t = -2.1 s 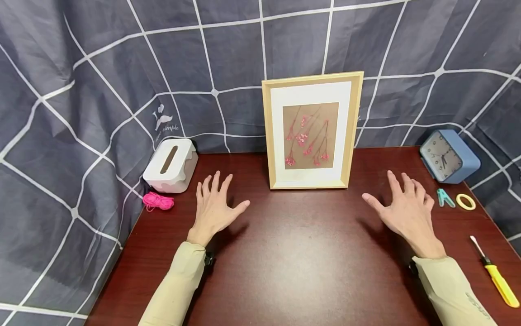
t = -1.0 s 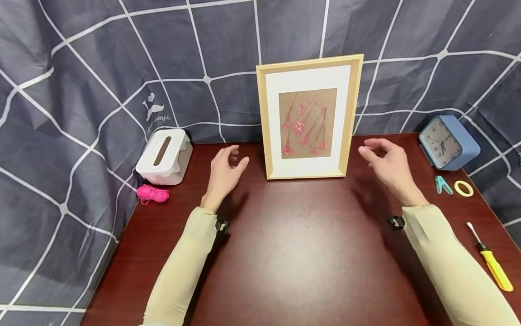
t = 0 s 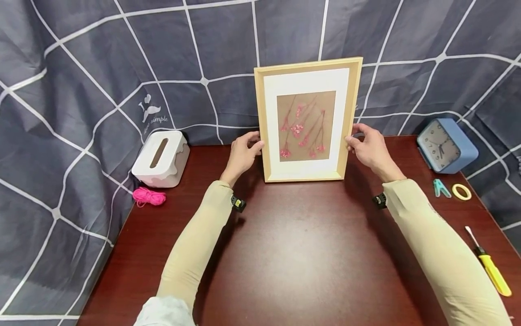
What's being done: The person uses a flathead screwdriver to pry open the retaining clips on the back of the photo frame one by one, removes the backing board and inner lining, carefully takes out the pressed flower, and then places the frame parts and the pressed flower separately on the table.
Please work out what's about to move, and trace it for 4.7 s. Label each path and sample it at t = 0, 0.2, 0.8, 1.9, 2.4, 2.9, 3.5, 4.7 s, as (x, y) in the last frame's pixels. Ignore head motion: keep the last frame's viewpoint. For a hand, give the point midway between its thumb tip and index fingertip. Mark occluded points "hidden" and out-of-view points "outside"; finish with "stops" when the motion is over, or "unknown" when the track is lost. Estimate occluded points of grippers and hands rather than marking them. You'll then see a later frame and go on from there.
wooden photo frame: (306, 125) (307, 126) (310, 134) (318, 185) (310, 206) (308, 207) (305, 204) (304, 202)
left hand: (266, 137) (265, 139) (262, 145) (263, 178) (261, 201) (265, 207) stops
right hand: (350, 133) (350, 134) (356, 143) (362, 182) (359, 202) (354, 210) (349, 212) (349, 213)

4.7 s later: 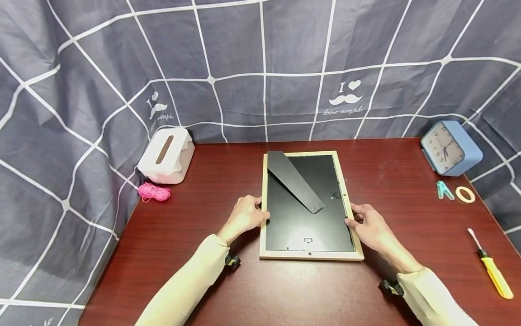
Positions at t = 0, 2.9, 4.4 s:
yellow-handled flathead screwdriver: (489, 264) (466, 248) (296, 213)
left hand: (268, 206) (267, 217) (267, 218)
right hand: (351, 213) (471, 250) (297, 216)

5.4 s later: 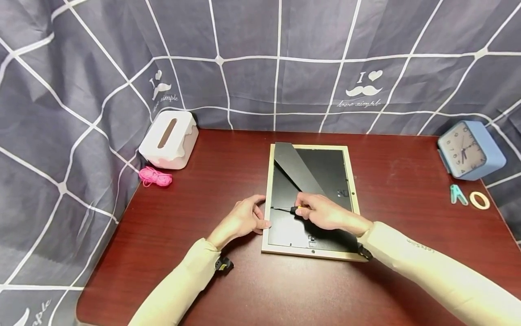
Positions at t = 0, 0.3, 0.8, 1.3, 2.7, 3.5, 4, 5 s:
yellow-handled flathead screwdriver: (300, 211) (300, 211) (299, 210) (298, 210) (297, 209) (297, 209) (300, 211) (324, 217)
left hand: (271, 211) (271, 212) (271, 212) (271, 211) (271, 212) (271, 212) (270, 200) (273, 169)
right hand: (300, 213) (300, 213) (299, 212) (300, 212) (299, 212) (297, 213) (301, 216) (322, 220)

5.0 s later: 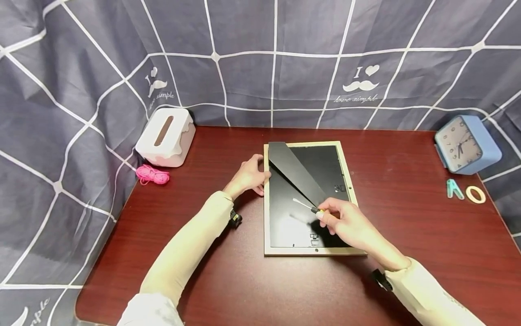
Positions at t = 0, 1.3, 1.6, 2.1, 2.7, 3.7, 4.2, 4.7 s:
wooden photo frame: (309, 194) (320, 202) (322, 201) (324, 202) (326, 207) stops
yellow-handled flathead screwdriver: (321, 213) (326, 204) (316, 201) (299, 202) stops
left hand: (270, 166) (254, 185) (258, 206) (266, 213) (273, 229) (271, 212) stops
right hand: (319, 216) (320, 206) (311, 205) (296, 206) stops

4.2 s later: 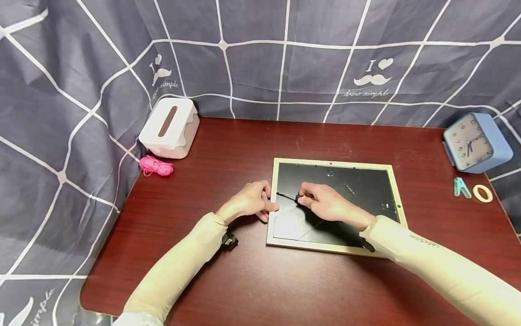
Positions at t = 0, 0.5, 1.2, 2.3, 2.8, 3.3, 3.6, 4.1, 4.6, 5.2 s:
wooden photo frame: (335, 204) (334, 203) (334, 203) (336, 202) (335, 203) (338, 203) (335, 207) (328, 209) (324, 207) (318, 203)
yellow-handled flathead screwdriver: (303, 200) (303, 200) (301, 200) (302, 198) (308, 193) (326, 201) (331, 201) (326, 198) (314, 199) (304, 206)
left hand: (276, 204) (277, 204) (278, 204) (276, 204) (274, 179) (301, 162) (296, 170) (277, 188) (272, 203) (271, 210)
right hand: (302, 201) (303, 201) (301, 202) (300, 200) (307, 197) (323, 204) (329, 205) (325, 203) (311, 202) (302, 207)

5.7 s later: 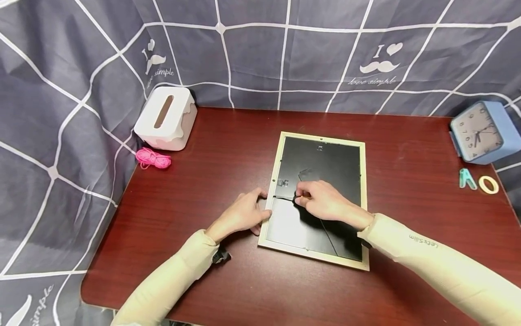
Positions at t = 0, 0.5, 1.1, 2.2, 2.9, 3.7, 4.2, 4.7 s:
yellow-handled flathead screwdriver: (302, 199) (302, 199) (302, 199) (302, 199) (301, 198) (301, 198) (318, 167) (309, 163)
left hand: (272, 206) (273, 209) (273, 209) (273, 209) (272, 209) (272, 207) (278, 179) (280, 173)
right hand: (301, 201) (302, 201) (302, 202) (301, 202) (300, 202) (299, 202) (314, 171) (306, 166)

